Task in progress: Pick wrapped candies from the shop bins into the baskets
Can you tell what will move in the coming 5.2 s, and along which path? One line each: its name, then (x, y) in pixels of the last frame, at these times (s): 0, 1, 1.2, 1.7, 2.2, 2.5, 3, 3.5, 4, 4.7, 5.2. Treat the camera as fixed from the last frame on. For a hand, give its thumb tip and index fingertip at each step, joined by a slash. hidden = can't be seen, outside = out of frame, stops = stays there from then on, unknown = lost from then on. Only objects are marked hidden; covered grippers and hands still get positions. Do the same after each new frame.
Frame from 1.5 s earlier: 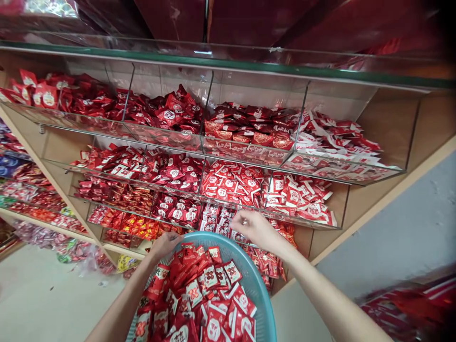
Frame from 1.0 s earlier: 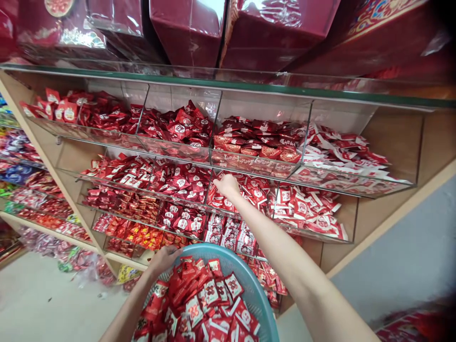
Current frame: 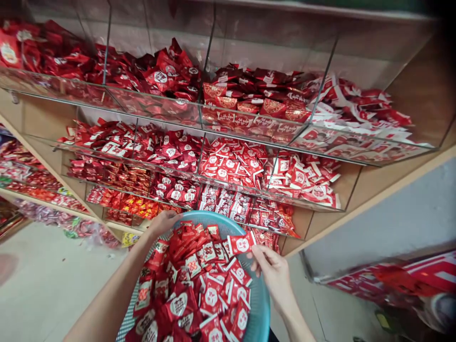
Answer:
teal plastic basket of candies: (197, 285) (198, 269) (199, 265) (200, 257) (201, 249) (201, 254) (196, 288) (194, 291) (193, 289) (196, 269) (195, 269)
red and white candy packet: hidden hidden hidden hidden (223, 162) (228, 187) (230, 240) (246, 265) (243, 290) (238, 273) (237, 273)
right hand: (253, 249)/(249, 255) (235, 231)/(236, 239) (217, 170)/(220, 182) (209, 160)/(210, 167) (231, 158)/(231, 164) (239, 187)/(239, 192) (243, 237)/(242, 242) (256, 258)/(255, 262) (244, 271)/(245, 279) (231, 182)/(233, 190) (229, 155)/(230, 160)

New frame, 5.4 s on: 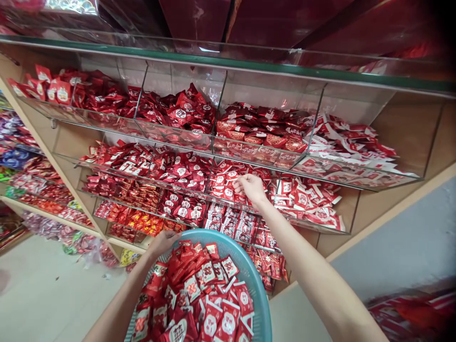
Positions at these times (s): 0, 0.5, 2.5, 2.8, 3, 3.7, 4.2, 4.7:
teal plastic basket of candies: (200, 294) (199, 313) hidden hidden (204, 279) (196, 317) (203, 306) (202, 291)
red and white candy packet: (231, 178) (235, 212) hidden hidden hidden hidden hidden hidden
red and white candy packet: hidden hidden hidden (227, 184) (228, 183) (237, 271) (216, 332) hidden
right hand: (237, 176)/(239, 182) (249, 206)/(247, 211) (223, 167)/(226, 170) (228, 174)/(231, 177) (229, 176)/(233, 180) (238, 256)/(236, 261) (227, 321)/(221, 334) outside

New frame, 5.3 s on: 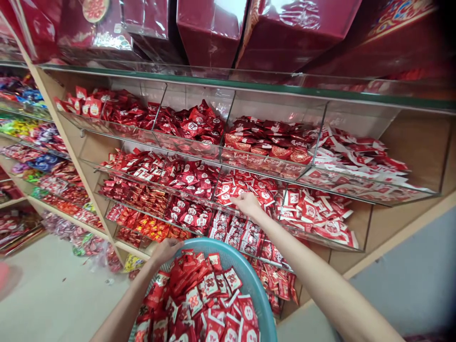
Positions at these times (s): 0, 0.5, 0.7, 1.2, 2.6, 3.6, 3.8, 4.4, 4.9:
teal plastic basket of candies: (205, 299) (205, 301) (200, 323) (197, 334) (196, 337) (204, 300) (203, 298) (201, 300) (198, 318)
red and white candy packet: (225, 199) (239, 203) (237, 231) (231, 300) hidden hidden hidden hidden hidden
red and white candy packet: hidden hidden hidden hidden hidden hidden hidden (224, 198) (235, 189)
right hand: (231, 199)/(236, 208) (248, 198)/(248, 202) (245, 225)/(247, 228) (237, 304)/(234, 308) unknown

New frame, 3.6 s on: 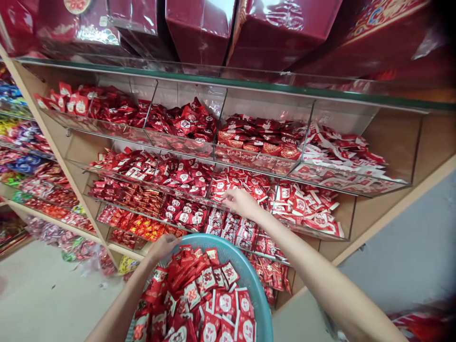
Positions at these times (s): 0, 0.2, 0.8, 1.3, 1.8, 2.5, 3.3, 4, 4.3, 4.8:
teal plastic basket of candies: (201, 296) (201, 294) (198, 296) (196, 314) (197, 329) (198, 335) (199, 333) (205, 309) (204, 300) (202, 303)
red and white candy packet: hidden hidden (220, 195) (230, 187) (233, 279) (225, 311) (229, 308) (232, 307) (229, 302) (227, 302)
left hand: (182, 238)/(175, 250) (181, 239)/(174, 250) (179, 239)/(173, 250) (182, 238)/(176, 248) (189, 238)/(181, 249) (192, 239)/(185, 248) (194, 238)/(186, 247) (192, 237)/(184, 247) (189, 236)/(181, 246) (187, 236)/(180, 246)
right hand: (224, 203)/(223, 205) (233, 192)/(231, 193) (223, 192)/(223, 196) (239, 190)/(239, 193) (227, 262)/(228, 264) (216, 312)/(210, 305) outside (237, 229)/(234, 228) (248, 190)/(246, 191) (235, 176)/(234, 178)

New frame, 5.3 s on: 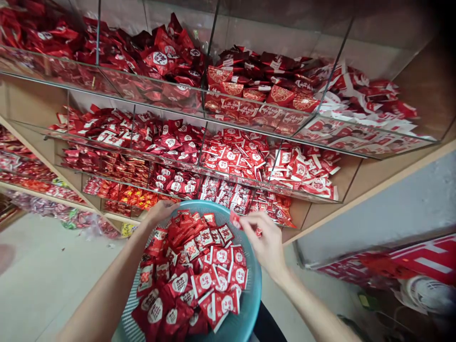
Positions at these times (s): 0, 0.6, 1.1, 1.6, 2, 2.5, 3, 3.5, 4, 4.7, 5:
teal plastic basket of candies: (192, 274) (192, 275) (196, 267) (196, 261) (195, 264) (191, 271) (194, 272) (192, 269) (196, 264) stops
red and white candy packet: (237, 221) (242, 271) (244, 262) (241, 260) (242, 261) (241, 260) stops
red and white candy packet: hidden hidden hidden hidden (227, 156) (240, 213) (241, 269) (236, 288) stops
right hand: (246, 221)/(242, 225) (240, 272)/(239, 270) (244, 190)/(240, 191) (230, 158)/(227, 147) (227, 159)/(226, 149) (239, 208)/(239, 206) (246, 263)/(243, 261) (242, 275)/(247, 282) (242, 194)/(241, 199) (217, 167)/(217, 155) (223, 156)/(222, 156)

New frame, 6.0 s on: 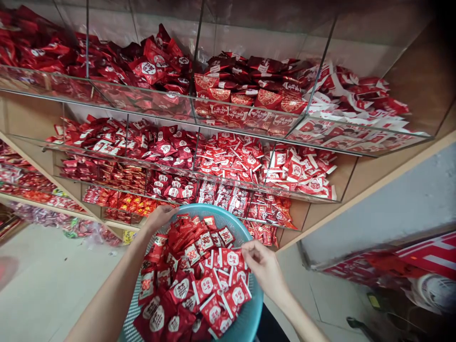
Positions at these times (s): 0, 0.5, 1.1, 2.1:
red and white candy packet: (232, 258) (228, 274) (225, 273) (224, 274)
right hand: (243, 250)/(242, 255) (238, 267)/(239, 274) (242, 261)/(242, 266) (208, 166)/(203, 167)

